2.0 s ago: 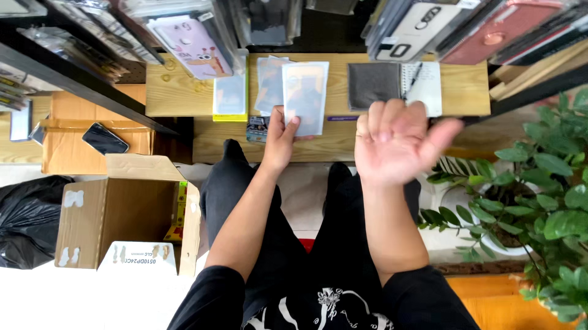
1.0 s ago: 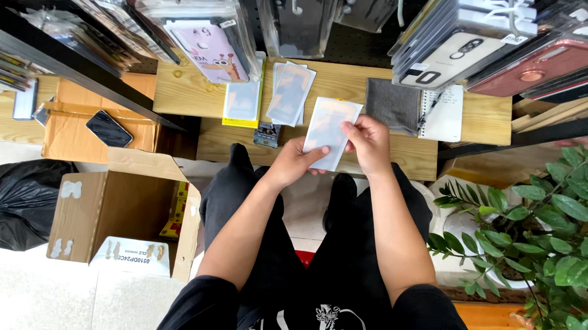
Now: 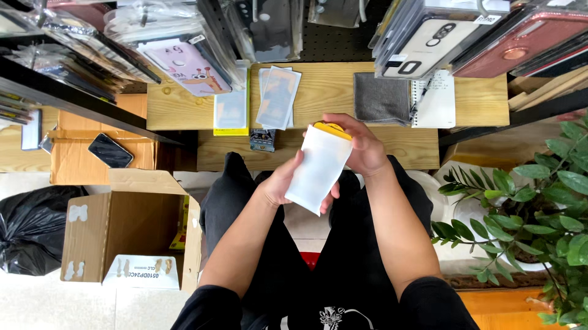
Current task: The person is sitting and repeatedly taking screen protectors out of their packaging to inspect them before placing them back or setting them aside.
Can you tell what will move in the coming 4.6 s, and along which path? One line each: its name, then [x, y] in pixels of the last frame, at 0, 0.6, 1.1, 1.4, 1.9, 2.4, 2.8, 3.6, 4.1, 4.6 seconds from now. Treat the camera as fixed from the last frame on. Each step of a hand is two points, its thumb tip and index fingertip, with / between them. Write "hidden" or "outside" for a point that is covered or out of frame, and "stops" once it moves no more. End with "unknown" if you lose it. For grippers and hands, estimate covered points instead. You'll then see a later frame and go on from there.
translucent white sleeve: [319, 170] [321, 168] [329, 187] [332, 186] [315, 167] [307, 146] [299, 139] [269, 122] [276, 121] [264, 116]
screen protector with yellow tiger card: [322, 159] [328, 155] [349, 152] [366, 132] [329, 156] [308, 154] [302, 147] [279, 135] [284, 138] [270, 133]
left hand: [297, 146]/[340, 174] [314, 157]/[334, 185] [321, 185]/[344, 205] [321, 184]/[345, 204] [307, 145]/[347, 163] [284, 133]/[330, 144] [281, 132]/[318, 131] [247, 118]/[291, 113] [263, 114]/[303, 115] [241, 115]/[286, 114]
right hand: [354, 143]/[323, 111] [344, 127]/[346, 130] [395, 127]/[360, 89] [406, 120]/[359, 88] [368, 113]/[324, 106] [354, 106]/[347, 97] [322, 138]/[321, 110] [299, 190]/[278, 156] [285, 177]/[273, 143] [292, 185]/[273, 157]

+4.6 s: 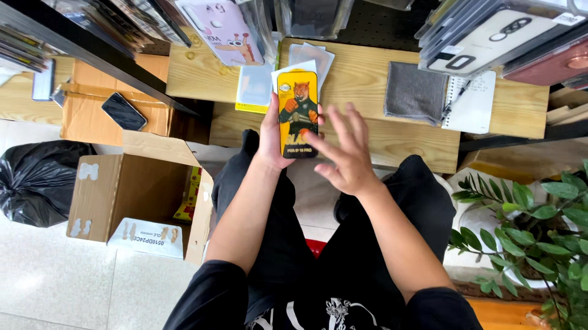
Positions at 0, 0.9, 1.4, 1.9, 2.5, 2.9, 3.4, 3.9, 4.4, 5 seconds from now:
translucent white sleeve: [294, 96] [331, 130] [336, 132] [326, 127] [299, 103] [299, 107] [298, 108] [297, 110] [298, 115] [330, 132]
screen protector with yellow tiger card: [299, 115] [328, 140] [331, 144] [323, 140] [299, 115] [302, 113] [303, 115] [301, 117] [315, 117] [341, 129]
left hand: [271, 92]/[317, 97] [319, 114]/[346, 122] [324, 124]/[344, 127] [312, 113]/[342, 122] [282, 95]/[313, 90] [276, 94]/[315, 89] [276, 97]/[315, 94] [273, 98]/[314, 96] [302, 101]/[310, 88] [347, 146]/[335, 93]
right hand: [316, 173]/[300, 141] [330, 153]/[329, 109] [351, 143]/[348, 99] [354, 146]/[350, 99] [324, 188]/[312, 143] [326, 182]/[315, 142] [309, 179]/[295, 150] [308, 183]/[296, 154] [328, 183]/[307, 154] [358, 154]/[330, 128]

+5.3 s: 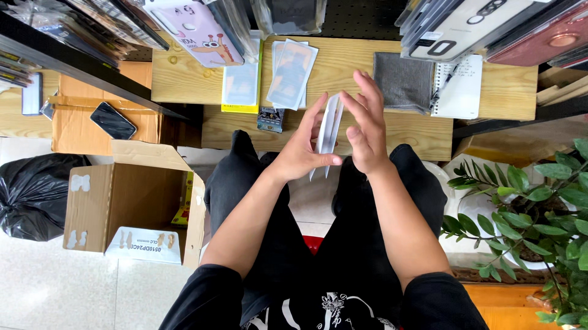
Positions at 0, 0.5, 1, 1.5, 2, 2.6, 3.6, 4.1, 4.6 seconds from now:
translucent white sleeve: [323, 134] [302, 130] [287, 123] [292, 127] [277, 120] [323, 127] [286, 112] [290, 114] [293, 114]
screen protector with yellow tiger card: [334, 132] [314, 134] [300, 121] [301, 122] [294, 118] [330, 126] [366, 130] [365, 128] [362, 125]
left hand: [342, 162]/[323, 96] [309, 105]/[305, 89] [285, 88]/[287, 82] [282, 90]/[291, 86] [267, 96]/[297, 85] [323, 142]/[323, 97] [295, 113]/[283, 82] [294, 107]/[285, 87] [297, 107]/[290, 88]
right hand: [351, 129]/[340, 93] [324, 150]/[305, 118] [305, 192]/[290, 165] [307, 189]/[294, 169] [323, 164]/[318, 153] [343, 140]/[336, 101] [403, 108]/[357, 84] [399, 102]/[360, 79] [397, 103]/[361, 80]

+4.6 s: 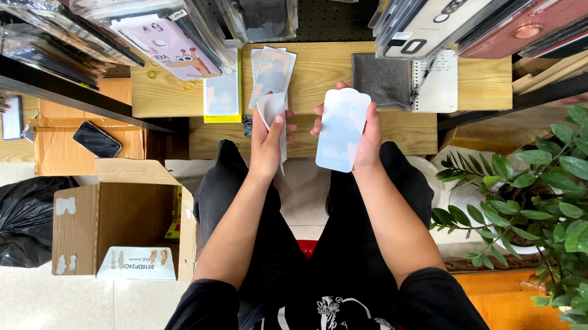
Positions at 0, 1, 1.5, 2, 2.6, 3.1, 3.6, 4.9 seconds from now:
translucent white sleeve: [275, 123] [275, 127] [276, 127] [278, 128] [278, 127] [280, 129] [291, 130] [292, 116]
screen protector with yellow tiger card: [343, 129] [342, 128] [341, 130] [339, 126] [339, 124] [337, 126] [338, 125] [358, 109]
left hand: [277, 116]/[270, 97] [268, 115]/[275, 101] [268, 115]/[278, 103] [270, 116]/[275, 99] [272, 116]/[277, 96] [273, 116]/[278, 97] [283, 117]/[290, 128] [290, 122]/[291, 119]
right hand: [374, 105]/[338, 85] [374, 99]/[337, 81] [373, 103]/[335, 86] [372, 101]/[334, 83] [369, 96]/[333, 82] [368, 98]/[332, 83] [368, 95]/[332, 81] [395, 94]/[372, 67]

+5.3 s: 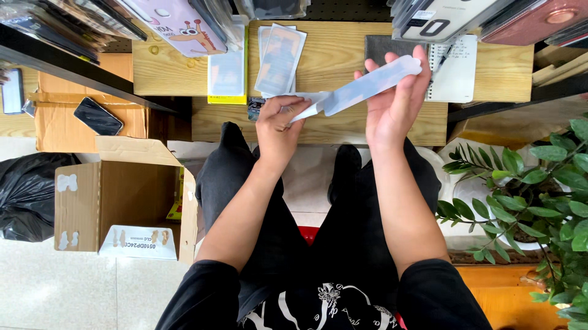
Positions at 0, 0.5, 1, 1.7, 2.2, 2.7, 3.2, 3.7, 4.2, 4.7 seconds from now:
translucent white sleeve: [309, 105] [313, 111] [305, 119] [307, 109] [309, 114] [312, 117] [309, 111] [305, 100] [296, 89] [307, 96]
screen protector with yellow tiger card: [370, 85] [361, 91] [306, 117] [307, 109] [309, 114] [312, 117] [309, 111] [305, 100] [296, 89] [307, 96]
left hand: [304, 112]/[308, 101] [313, 115]/[318, 106] [314, 109]/[311, 111] [300, 105]/[276, 106] [297, 110]/[275, 119] [298, 118]/[293, 100] [299, 111]/[294, 91] [281, 93]/[278, 87] [286, 95]/[274, 82] [290, 96]/[288, 87]
right hand: [414, 78]/[417, 53] [390, 84]/[410, 60] [318, 110]/[313, 87] [319, 104]/[339, 109] [319, 107]/[344, 117] [325, 120]/[330, 109] [320, 111]/[321, 97] [321, 106]/[321, 100] [304, 124]/[305, 118] [319, 102]/[318, 102]

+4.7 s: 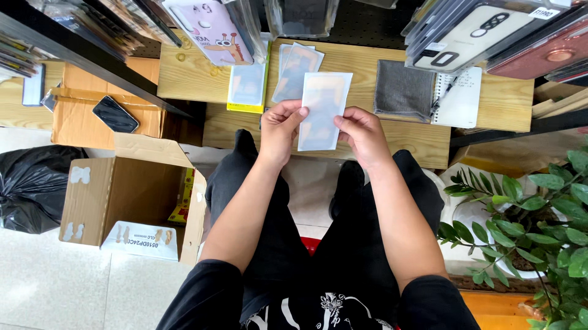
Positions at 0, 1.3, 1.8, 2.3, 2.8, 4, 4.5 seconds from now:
translucent white sleeve: [323, 111] [316, 110] [249, 84] [254, 65] [249, 83] stops
screen protector with yellow tiger card: [323, 111] [316, 110] [249, 84] [254, 65] [249, 83] stops
yellow screen protector in white sleeve: [296, 71] [296, 71] [296, 71] [296, 71] [304, 67] [369, 118] [369, 134]
left hand: [307, 109]/[306, 101] [305, 110]/[298, 98] [234, 76]/[230, 68] [260, 84]/[241, 70] [301, 95]/[294, 81] [345, 131]/[346, 130] [343, 150]/[345, 150]
right hand: [334, 117]/[334, 117] [332, 117]/[334, 120] [330, 119]/[328, 116] [327, 124]/[324, 119] [330, 122]/[327, 118] [361, 109]/[373, 87] [386, 110]/[368, 92]

